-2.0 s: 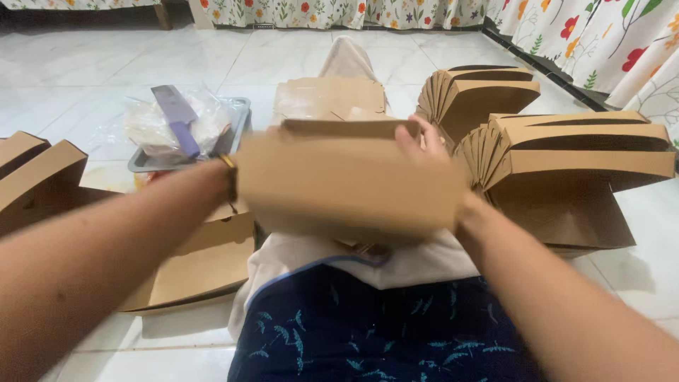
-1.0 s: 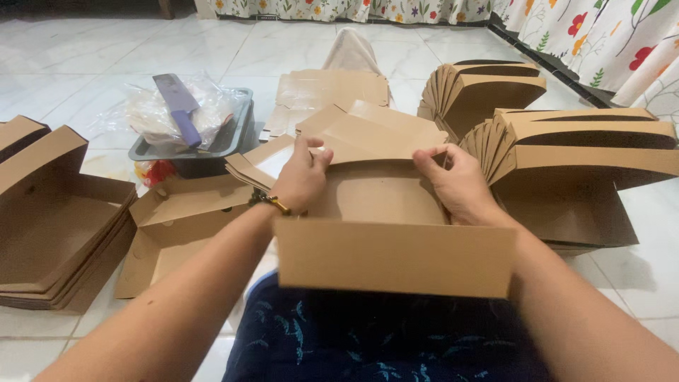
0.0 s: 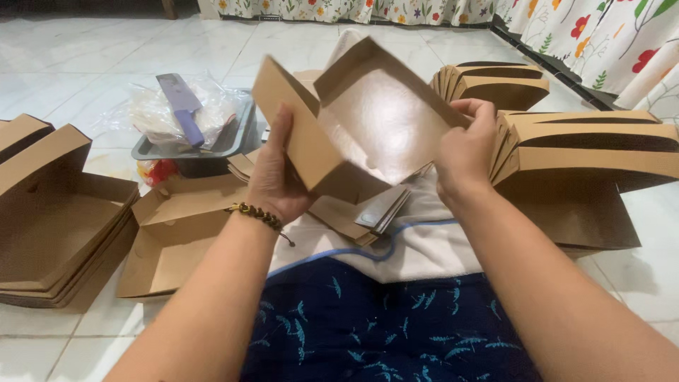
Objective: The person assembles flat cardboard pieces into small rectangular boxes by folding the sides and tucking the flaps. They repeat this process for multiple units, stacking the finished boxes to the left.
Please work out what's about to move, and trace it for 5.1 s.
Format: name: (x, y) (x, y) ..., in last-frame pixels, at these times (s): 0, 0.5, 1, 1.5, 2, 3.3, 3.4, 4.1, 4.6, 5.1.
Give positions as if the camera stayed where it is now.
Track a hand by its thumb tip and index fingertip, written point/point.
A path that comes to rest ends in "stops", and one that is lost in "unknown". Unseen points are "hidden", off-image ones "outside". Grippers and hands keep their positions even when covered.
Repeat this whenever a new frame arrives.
brown cardboard clamshell box: (355, 125) (338, 110) (327, 104) (338, 146) (329, 174) (127, 211) (133, 212) (155, 218) (142, 223) (161, 221)
stack of flat cardboard blanks: (355, 210) (355, 210) (355, 210) (355, 210) (355, 210) (355, 210) (355, 210) (355, 210) (355, 210) (349, 156)
brown cardboard box blank: hidden hidden hidden hidden hidden (337, 166) (337, 166) (337, 166) (337, 166) (352, 152)
left hand: (282, 105)/(323, 111) (263, 94)/(305, 84) (273, 87)/(315, 80) (245, 87)/(280, 82) (267, 120)/(293, 113) (94, 264)/(92, 276) (98, 263)/(103, 271) (130, 281)/(119, 260) (225, 242)/(216, 223) (256, 238)/(247, 229)
right hand: (455, 131)/(457, 102) (373, 123)/(360, 148) (383, 130)/(378, 134) (377, 110)/(387, 117) (356, 96)/(360, 98) (218, 273)/(201, 272) (224, 277)/(209, 272) (220, 270)/(204, 259) (232, 248)/(236, 216) (269, 191)/(289, 144)

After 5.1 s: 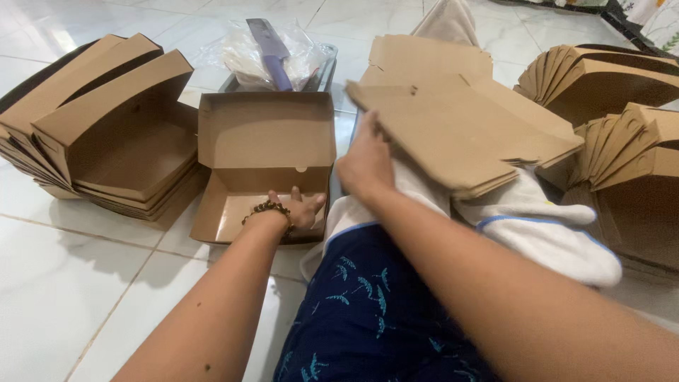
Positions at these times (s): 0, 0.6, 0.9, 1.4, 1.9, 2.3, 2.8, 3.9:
brown cardboard clamshell box: (263, 166) (265, 178) (286, 182) stops
stack of flat cardboard blanks: (462, 133) (480, 130) (450, 116) (468, 151) (556, 209) stops
brown cardboard box blank: (462, 129) (478, 127) (449, 114) (460, 139) (470, 153) (476, 150) (481, 148) (497, 122)
left hand: (321, 202)/(310, 191) (329, 173)/(309, 157) (311, 127)/(310, 129) (348, 149)/(349, 137) (376, 189)/(351, 155) (376, 188)/(350, 157) (373, 181)/(372, 172) (465, 128)/(463, 115)
right hand: (351, 156)/(380, 110) (418, 147)/(416, 110) (455, 177)/(431, 146) (413, 176)/(406, 164) (371, 177)/(362, 162) (376, 174)/(362, 160) (373, 171)/(395, 157) (535, 139)/(530, 140)

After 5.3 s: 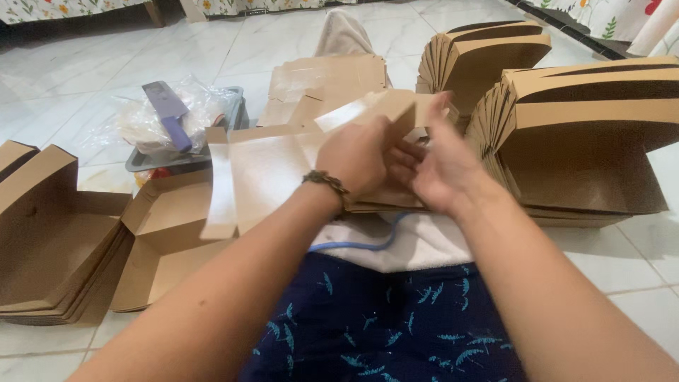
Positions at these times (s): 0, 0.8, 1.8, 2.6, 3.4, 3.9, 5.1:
brown cardboard box blank: (313, 159) (313, 161) (318, 150) (303, 168) (304, 156) (332, 129) (337, 121)
left hand: (385, 158)/(384, 140) (380, 139)/(380, 137) (380, 137)/(379, 126) (383, 114)/(375, 112) (355, 124)/(345, 125) (366, 105)/(359, 112) (356, 133)/(352, 121)
right hand: (446, 104)/(412, 127) (411, 137)/(413, 129) (403, 123)/(408, 119) (398, 116)/(390, 106) (368, 128)/(384, 103) (335, 169)/(372, 122) (365, 133)/(382, 144)

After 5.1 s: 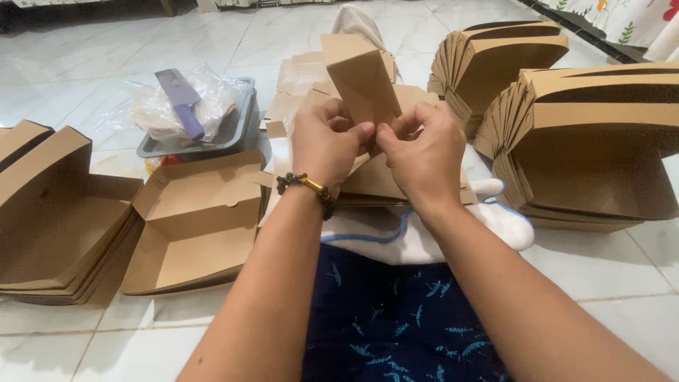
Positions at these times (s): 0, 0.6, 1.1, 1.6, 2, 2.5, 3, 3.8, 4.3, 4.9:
brown cardboard box blank: (350, 111) (350, 113) (346, 129) (346, 109) (339, 123) (360, 89) (330, 83) (263, 79) (299, 61) (346, 102)
left hand: (369, 124)/(365, 113) (357, 100)/(357, 111) (372, 119)/(371, 136) (387, 129)/(378, 111) (274, 147)/(282, 155) (406, 161)/(393, 141) (422, 84)/(406, 121) (328, 100)/(327, 95) (352, 104)/(348, 103) (383, 128)/(376, 115)
right hand: (378, 125)/(395, 136) (389, 114)/(396, 121) (409, 123)/(388, 159) (413, 115)/(386, 149) (488, 116)/(424, 138) (443, 144)/(440, 115) (423, 118)/(410, 100) (377, 166)/(361, 117) (376, 126)/(378, 124) (397, 120)/(420, 122)

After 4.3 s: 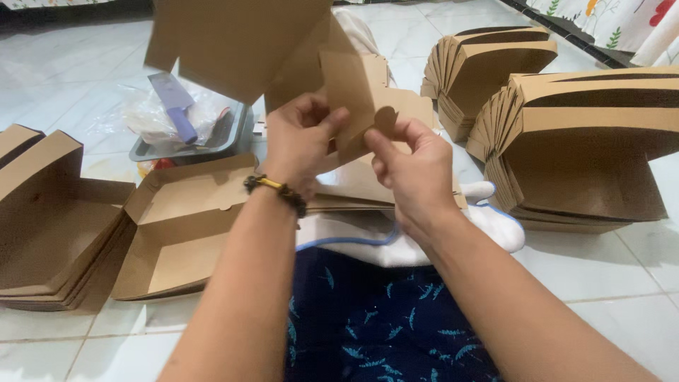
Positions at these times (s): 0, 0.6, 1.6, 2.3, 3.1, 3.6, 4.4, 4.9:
brown cardboard box blank: (292, 69) (339, 108) (340, 110) (336, 111) (345, 108) (322, 78) (334, 92) (321, 111)
left hand: (345, 110)/(340, 110) (375, 134)/(368, 121) (367, 124)/(365, 121) (345, 121)/(353, 124) (399, 110)/(393, 135) (342, 149)/(342, 142) (353, 141)/(347, 141) (363, 131)/(361, 126)
right hand: (368, 132)/(370, 130) (388, 126)/(411, 128) (396, 127)/(405, 128) (392, 119)/(388, 167) (431, 122)/(393, 133) (388, 118)/(375, 131) (421, 105)/(399, 128) (376, 134)/(387, 110)

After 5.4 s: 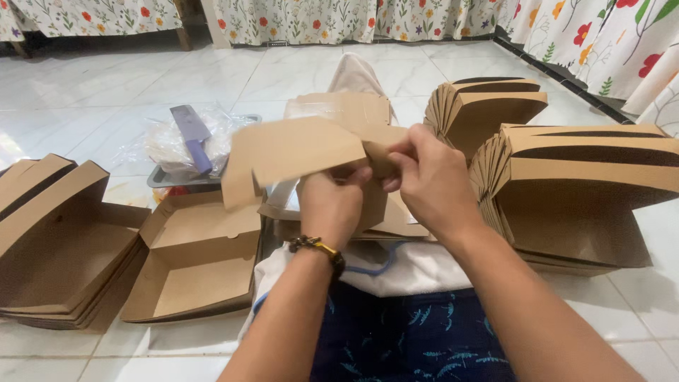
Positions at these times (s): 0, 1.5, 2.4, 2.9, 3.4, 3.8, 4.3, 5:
brown cardboard box blank: (324, 159) (341, 115) (403, 137) (363, 175) (340, 165) (316, 99) (328, 148) (322, 142)
left hand: (366, 171)/(356, 165) (363, 140)/(360, 144) (266, 150)/(287, 169) (295, 127)/(319, 138) (296, 130)/(306, 118) (359, 80)/(349, 55) (358, 121)/(364, 127) (356, 156)/(348, 143)
right hand: (390, 157)/(394, 158) (409, 128)/(399, 133) (445, 176)/(442, 171) (418, 182)/(416, 163) (389, 184)/(382, 153) (346, 170)/(342, 173) (385, 180)/(383, 185) (387, 167)/(386, 162)

